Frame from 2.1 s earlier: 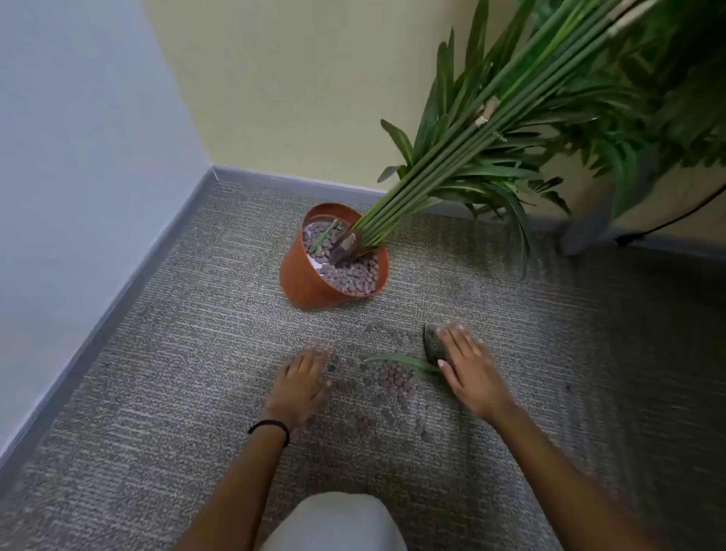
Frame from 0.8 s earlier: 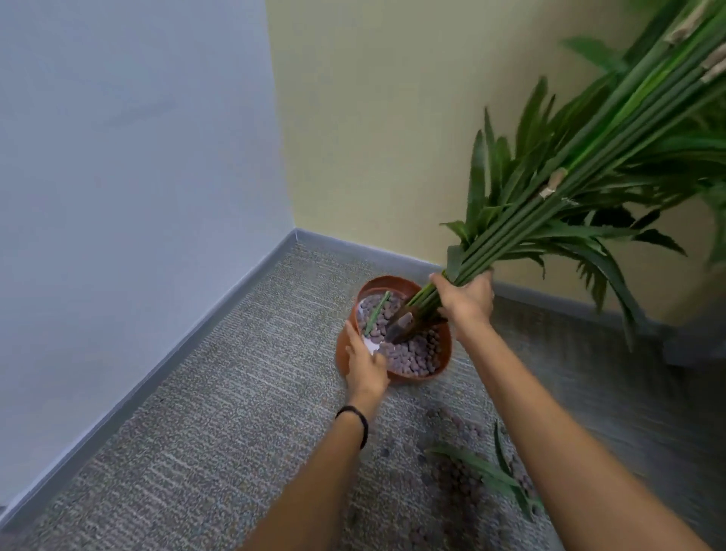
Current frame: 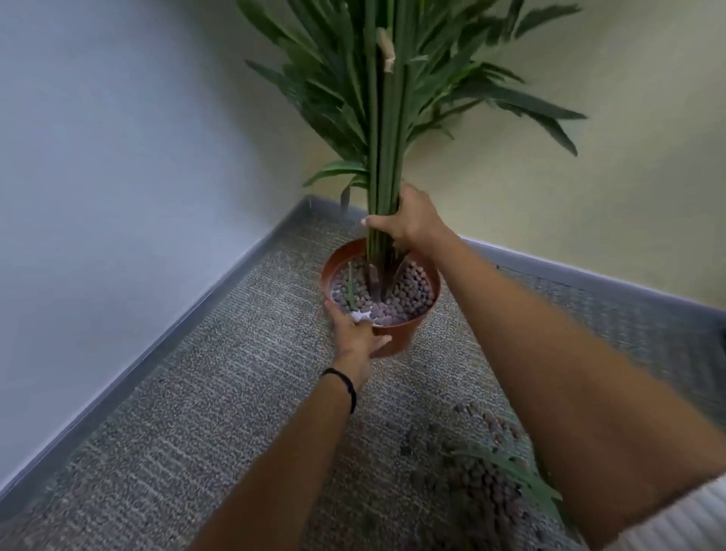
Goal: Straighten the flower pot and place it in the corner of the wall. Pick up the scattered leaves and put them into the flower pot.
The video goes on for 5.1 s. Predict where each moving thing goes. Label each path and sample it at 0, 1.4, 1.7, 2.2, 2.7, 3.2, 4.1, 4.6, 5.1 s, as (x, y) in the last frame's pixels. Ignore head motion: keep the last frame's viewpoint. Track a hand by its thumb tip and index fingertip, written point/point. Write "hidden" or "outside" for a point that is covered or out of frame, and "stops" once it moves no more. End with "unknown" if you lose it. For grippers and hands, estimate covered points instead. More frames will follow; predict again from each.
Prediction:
light green leaf: (490, 459) (490, 459) (490, 459) (490, 459) (490, 459) (490, 459) (503, 467) (507, 461) (390, 340)
left hand: (366, 324)/(327, 298) (357, 313)/(331, 290) (362, 313)/(341, 295) (372, 436)/(372, 395) (398, 473)/(414, 446) (451, 465)/(465, 453) (469, 474)/(483, 451) (463, 459)/(476, 467) (387, 387)/(383, 370)
right hand: (361, 223)/(382, 193) (401, 224)/(399, 198) (442, 254)/(426, 229) (569, 382)/(546, 347) (644, 518)/(605, 474) outside/(610, 523) (568, 533)/(562, 512) (579, 534)/(583, 508) (585, 495)/(579, 490)

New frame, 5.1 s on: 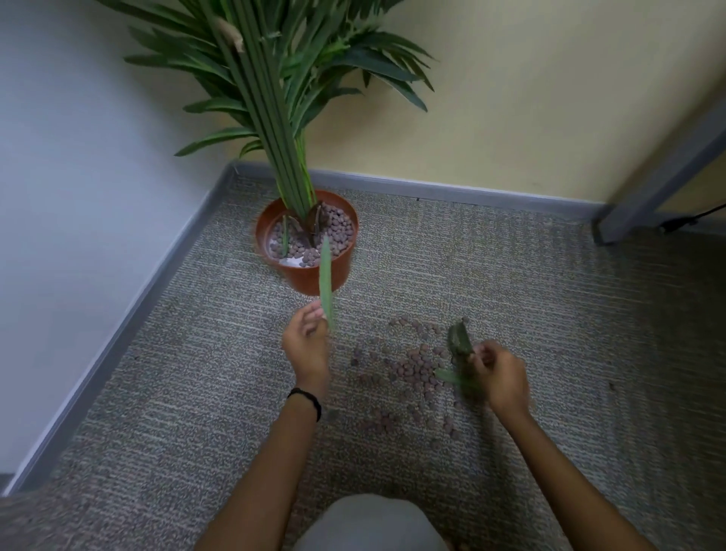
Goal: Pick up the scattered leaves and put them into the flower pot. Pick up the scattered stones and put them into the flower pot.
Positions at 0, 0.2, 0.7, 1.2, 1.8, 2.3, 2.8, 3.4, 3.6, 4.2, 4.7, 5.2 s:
light green leaf: (326, 281) (298, 257) (290, 236) (283, 237) stops
dark green leaf: (461, 341) (450, 315) (365, 219) (310, 248) stops
long green leaf: (455, 377) (455, 377) (455, 377) (455, 377) (443, 375) (439, 356) (342, 259) (338, 238) stops
handful of brown pebbles: hidden hidden hidden hidden hidden hidden hidden hidden hidden (327, 384) (328, 379) (301, 245)
left hand: (323, 317)/(318, 305) (305, 291)/(297, 283) (292, 260)/(298, 250) (287, 393)/(290, 359) (295, 410)/(286, 361) (296, 413)/(290, 361) (299, 417)/(290, 363) (298, 415)/(290, 363) (297, 415)/(290, 363) (340, 411)/(330, 396) (331, 386)/(333, 390) (310, 247)/(300, 238)
right hand: (474, 357)/(470, 354) (451, 320)/(449, 314) (366, 223)/(363, 215) (352, 252)/(345, 244) (464, 385)/(460, 380) (449, 370)/(445, 372) (354, 258)/(347, 254) (394, 318)/(385, 306) (411, 365)/(406, 348) (409, 383)/(396, 361) (408, 378)/(401, 367) (412, 375)/(406, 378)

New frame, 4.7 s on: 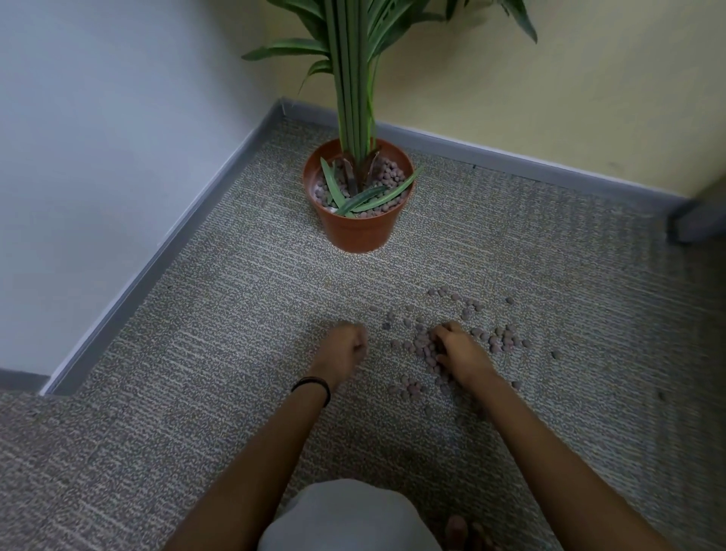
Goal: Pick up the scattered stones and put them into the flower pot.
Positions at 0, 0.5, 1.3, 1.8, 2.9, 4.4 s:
handful of brown pebbles: (360, 339) (353, 193) hidden hidden hidden hidden
handful of brown pebbles: (439, 342) (443, 340) (404, 218) (399, 195) hidden hidden
handful of brown pebbles: hidden hidden hidden hidden (435, 301) (418, 194)
left hand: (361, 346)/(364, 350) (363, 196)/(353, 185) (314, 353)/(302, 304) stops
right hand: (442, 351)/(435, 339) (445, 349)/(440, 350) (397, 217)/(395, 212) (394, 190)/(392, 186) (437, 305)/(429, 293) (416, 200)/(412, 188)

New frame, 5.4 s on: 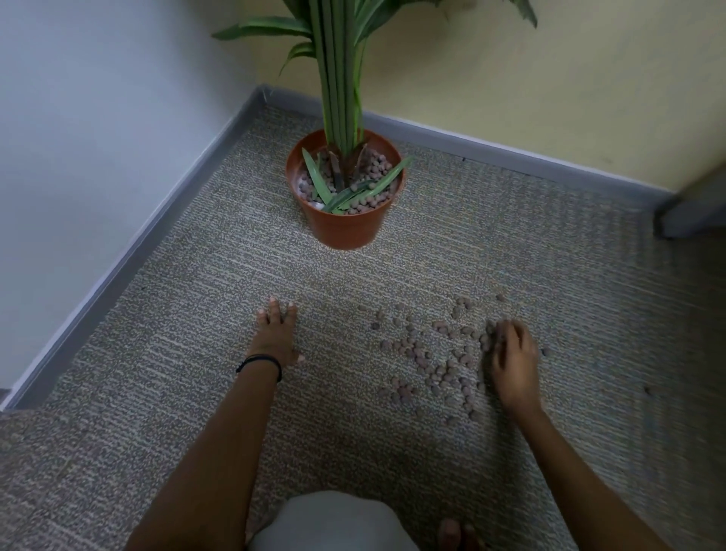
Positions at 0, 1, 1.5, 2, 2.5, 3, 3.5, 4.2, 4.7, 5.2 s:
handful of brown pebbles: hidden (416, 339) (416, 339) (394, 216) (358, 192) hidden hidden hidden hidden hidden
handful of brown pebbles: hidden hidden hidden hidden hidden (440, 328) (452, 331) (438, 332) (398, 234) (352, 198)
left hand: (302, 355)/(287, 301) (407, 344)/(419, 337) (414, 340)/(423, 341) (400, 222)/(408, 212) (364, 196)/(366, 188) (401, 209)/(405, 186) (425, 333)/(469, 325) (436, 335)/(437, 335) (417, 235)/(415, 229) (371, 199)/(353, 189)
right hand: (499, 347)/(501, 326) (513, 367)/(512, 355) stops

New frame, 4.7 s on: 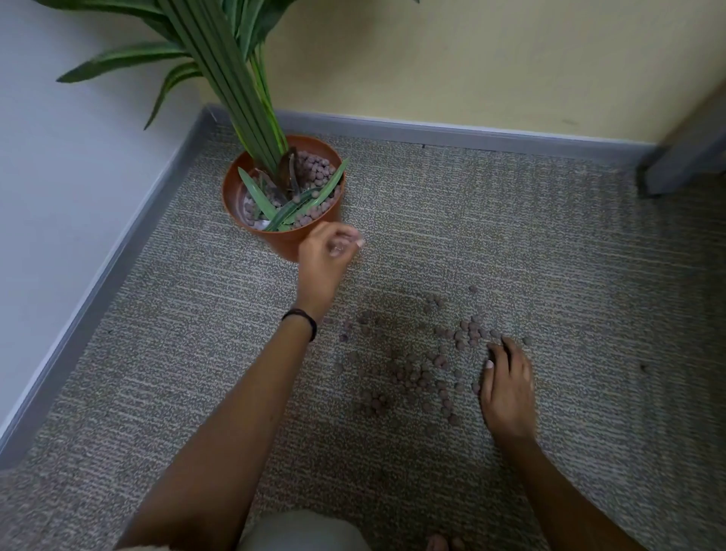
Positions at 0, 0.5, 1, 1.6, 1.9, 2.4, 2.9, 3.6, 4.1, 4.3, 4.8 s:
handful of brown pebbles: (345, 242) (293, 211) hidden hidden hidden hidden hidden hidden hidden hidden hidden
handful of brown pebbles: hidden hidden (469, 329) (464, 333) (466, 331) (430, 289) (325, 207) hidden hidden hidden hidden
handful of brown pebbles: hidden hidden hidden (400, 363) (398, 357) (385, 356) (339, 349) (286, 201) hidden hidden hidden
handful of brown pebbles: hidden hidden hidden hidden hidden hidden hidden hidden (429, 335) (430, 351) (411, 371)
left hand: (360, 241)/(358, 235) (307, 210)/(290, 203) (401, 317)/(410, 303) (382, 364)/(403, 358) (372, 359)/(397, 354) (367, 356)/(382, 353) (336, 354)/(344, 345) (294, 197)/(294, 188) (339, 264)/(352, 235) (364, 337)/(379, 309) (356, 403)/(370, 377)
right hand: (491, 363)/(492, 349) (490, 363)/(492, 349) (490, 362)/(491, 348) (468, 350)/(460, 329) (467, 338)/(462, 328) (420, 288)/(417, 278) (315, 209)/(319, 201) (378, 250)/(370, 255) (428, 339)/(419, 332) (417, 358)/(420, 347) (404, 392)/(399, 368)

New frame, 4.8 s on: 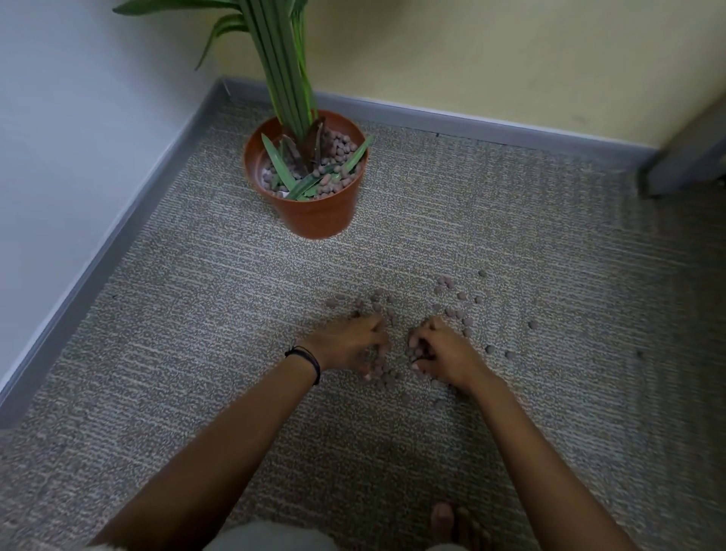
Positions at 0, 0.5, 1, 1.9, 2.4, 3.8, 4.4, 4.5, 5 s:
handful of brown pebbles: (422, 348) (394, 349) (409, 343) (406, 329) (376, 239) hidden hidden hidden hidden
handful of brown pebbles: (373, 354) (368, 355) (371, 355) (372, 360) (311, 267) hidden hidden hidden hidden
handful of brown pebbles: hidden hidden hidden hidden hidden (436, 286) (393, 307) stops
handful of brown pebbles: hidden hidden hidden hidden hidden (359, 302) (356, 303) (356, 304) (348, 314)
left hand: (367, 377)/(381, 352) (361, 363)/(371, 360) (374, 364)/(375, 359) (365, 368)/(373, 364) (333, 275)/(335, 268) (356, 313)/(358, 276) (350, 310)/(364, 296) (347, 311)/(359, 296) (345, 319)/(353, 310)
right hand: (415, 368)/(410, 345) (400, 361)/(393, 349) (404, 353)/(397, 333) (405, 340)/(397, 339) (356, 245)/(355, 240) (427, 296)/(431, 271) (399, 320)/(385, 299) (400, 320)/(386, 302) (402, 310)/(389, 309)

